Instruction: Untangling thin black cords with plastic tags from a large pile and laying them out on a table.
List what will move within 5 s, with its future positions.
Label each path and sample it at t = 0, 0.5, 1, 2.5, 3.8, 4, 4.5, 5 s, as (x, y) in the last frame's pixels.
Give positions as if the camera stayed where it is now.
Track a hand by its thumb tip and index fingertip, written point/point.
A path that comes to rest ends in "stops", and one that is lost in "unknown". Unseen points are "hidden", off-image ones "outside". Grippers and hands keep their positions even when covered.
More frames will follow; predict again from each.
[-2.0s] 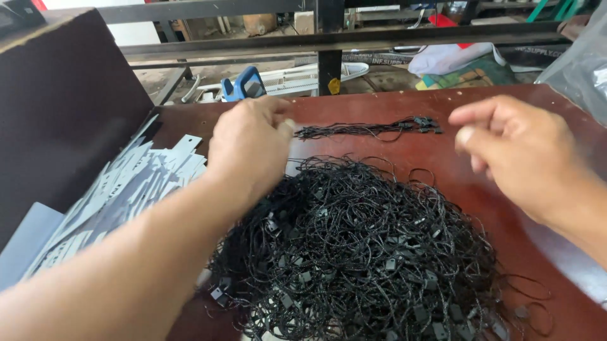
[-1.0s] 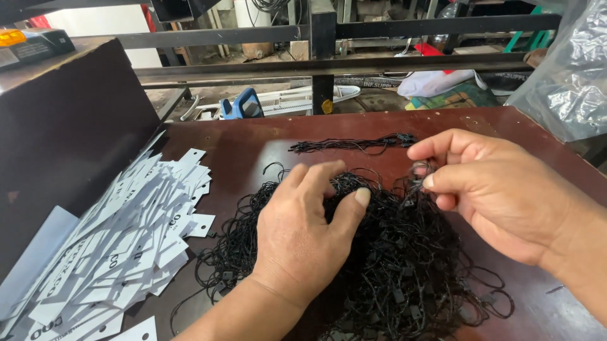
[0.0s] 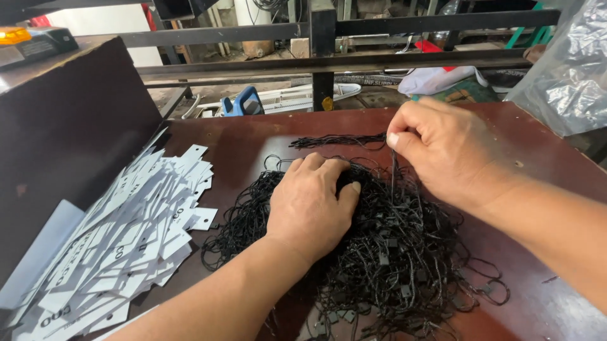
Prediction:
thin black cord with plastic tag: (394, 170) (394, 177) (390, 172) (405, 149) (361, 136) (360, 137) hidden hidden
left hand: (355, 181)/(345, 168) (367, 184)/(344, 158) (373, 189)/(363, 159) (413, 130)/(409, 130) (296, 134)/(308, 138) (302, 141)/(309, 145) (303, 139)/(311, 141) (322, 142)/(317, 137)
right hand: (395, 135)/(398, 143) (398, 154)/(397, 160) (399, 157)/(397, 162) (416, 88)/(409, 83) (418, 135)/(409, 133) (418, 135)/(403, 130) (401, 132)/(392, 130) (390, 147)/(382, 130)

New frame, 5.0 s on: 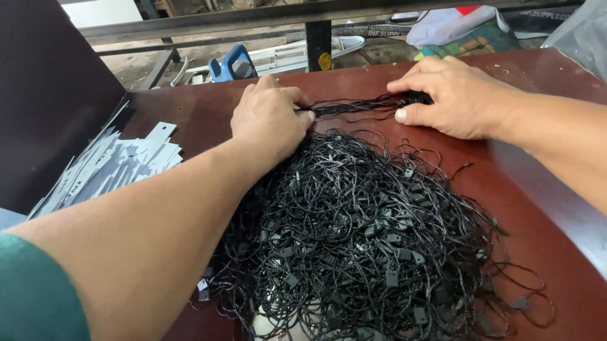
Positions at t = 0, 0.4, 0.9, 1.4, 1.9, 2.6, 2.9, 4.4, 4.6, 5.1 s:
thin black cord with plastic tag: hidden hidden hidden hidden hidden (428, 199) (451, 171) (413, 91) (373, 103) (379, 126)
left hand: (314, 112)/(308, 105) (292, 105)/(298, 111) (294, 107)/(298, 96) (301, 113)/(298, 106) (296, 93)/(291, 115) (341, 225)/(326, 171) (341, 224)/(326, 172) (316, 128)/(318, 160) (293, 113)/(292, 134) (310, 140)/(307, 155)
right hand: (400, 114)/(390, 92) (409, 95)/(399, 94) (407, 103)/(391, 95) (405, 96)/(405, 102) (408, 97)/(403, 79) (447, 205)/(431, 195) (472, 162)/(451, 152) (505, 64)/(495, 61) (454, 92)/(443, 91) (452, 109)/(439, 111)

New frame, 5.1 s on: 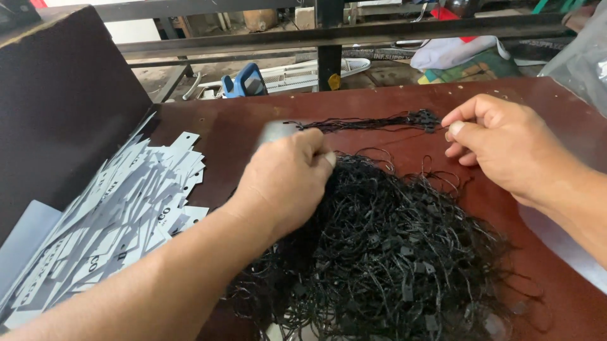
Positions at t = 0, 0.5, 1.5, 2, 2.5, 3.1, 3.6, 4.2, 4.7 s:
thin black cord with plastic tag: (389, 142) (362, 104) (360, 111) hidden hidden hidden hidden hidden hidden
thin black cord with plastic tag: hidden hidden hidden hidden hidden hidden hidden (425, 201) (446, 184)
left hand: (326, 153)/(322, 166) (292, 113)/(301, 118) (267, 124)/(286, 110) (321, 122)/(303, 114) (323, 129)/(307, 108) (321, 133)/(320, 126) (335, 181)/(333, 180) (334, 182)/(332, 182) (341, 181)/(336, 176)
right hand: (456, 130)/(444, 131) (430, 98)/(424, 101) (434, 110)/(424, 107) (403, 115)/(407, 107) (405, 130)/(404, 101) (433, 145)/(418, 140) (438, 203)/(425, 201) (438, 207)/(430, 204) (471, 173)/(463, 183)

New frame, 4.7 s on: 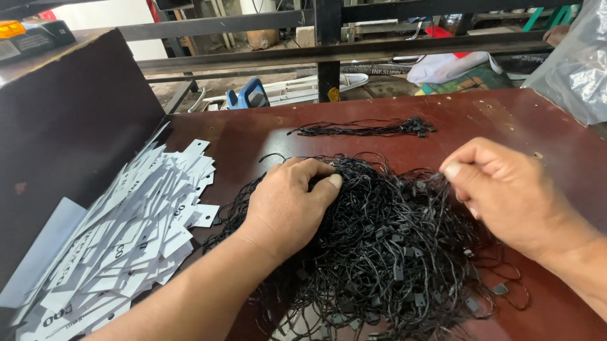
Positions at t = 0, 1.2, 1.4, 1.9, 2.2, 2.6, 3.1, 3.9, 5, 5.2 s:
thin black cord with plastic tag: (432, 182) (456, 138) (468, 125) (379, 124) (362, 121) (363, 111) (362, 118) hidden hidden hidden
thin black cord with plastic tag: hidden hidden hidden hidden hidden hidden hidden (430, 201) (444, 197) (448, 191)
left hand: (337, 178)/(333, 175) (452, 167)/(449, 184) (456, 183)/(444, 200) (307, 129)/(312, 145) (293, 131)/(299, 136) (302, 115)/(306, 118) (294, 117)/(308, 120) (355, 199)/(348, 179) stops
right hand: (452, 171)/(446, 180) (489, 95)/(477, 105) (525, 66)/(522, 51) (455, 129)/(452, 118) (434, 118)/(429, 114) (422, 104)/(417, 105) (424, 112)/(413, 115) (446, 206)/(442, 206) (462, 203)/(457, 196) (470, 190)/(467, 188)

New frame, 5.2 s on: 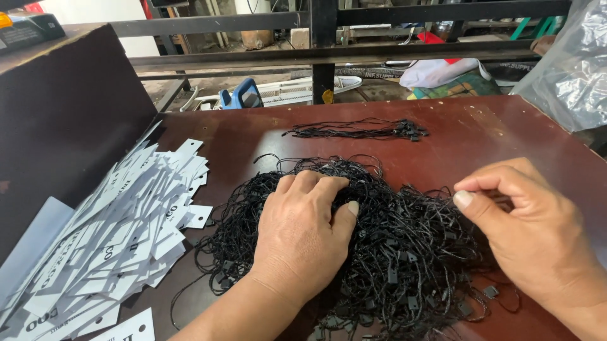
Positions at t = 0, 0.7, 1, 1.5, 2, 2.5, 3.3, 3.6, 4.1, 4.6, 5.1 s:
thin black cord with plastic tag: (442, 196) (436, 189) (435, 170) (425, 161) (417, 163) (402, 131) (416, 117) (368, 116) (355, 121) hidden hidden
left hand: (351, 202)/(344, 182) (399, 180)/(385, 154) (446, 176)/(433, 163) (412, 158)/(407, 177) (405, 163)/(404, 178) (401, 149)/(400, 160) (389, 145)/(387, 151) (302, 120)/(307, 129) (295, 119)/(301, 122) (337, 134)/(320, 118) (313, 125)/(306, 127)
right hand: (463, 195)/(461, 193) (445, 175)/(453, 169) (446, 154)/(445, 156) (446, 139)/(422, 135) (416, 149)/(413, 156) (416, 109)/(411, 112) (453, 95)/(453, 98) (437, 112)/(434, 116) (407, 112)/(407, 116) (389, 135)/(386, 112) (400, 127)/(394, 120)

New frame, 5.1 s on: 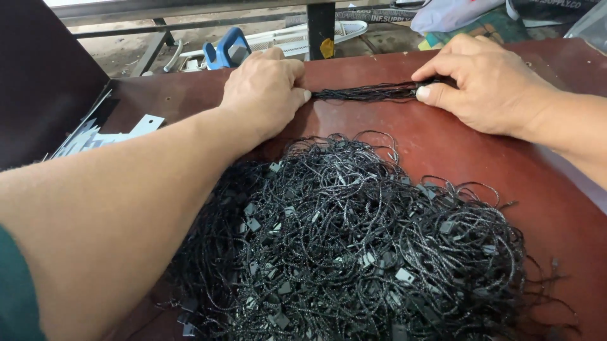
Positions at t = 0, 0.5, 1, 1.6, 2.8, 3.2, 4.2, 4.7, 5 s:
thin black cord with plastic tag: hidden hidden (411, 190) (425, 178) (385, 80) (371, 65) hidden hidden hidden
thin black cord with plastic tag: hidden hidden hidden hidden hidden hidden hidden (451, 176) (465, 173)
left hand: (307, 91)/(297, 94) (322, 130)/(315, 118) (341, 172)/(337, 169) (339, 173)/(336, 171) (286, 92)/(289, 111) (284, 67)/(289, 79) (289, 103)/(299, 99) (331, 174)/(331, 175) (330, 173)/(330, 177)
right hand: (425, 89)/(416, 79) (464, 129)/(447, 119) (421, 189)/(417, 190) (448, 167)/(438, 171) (493, 66)/(486, 72) (453, 58)/(455, 62) (463, 135)/(455, 135) (482, 177)/(471, 187) (504, 168)/(506, 177)

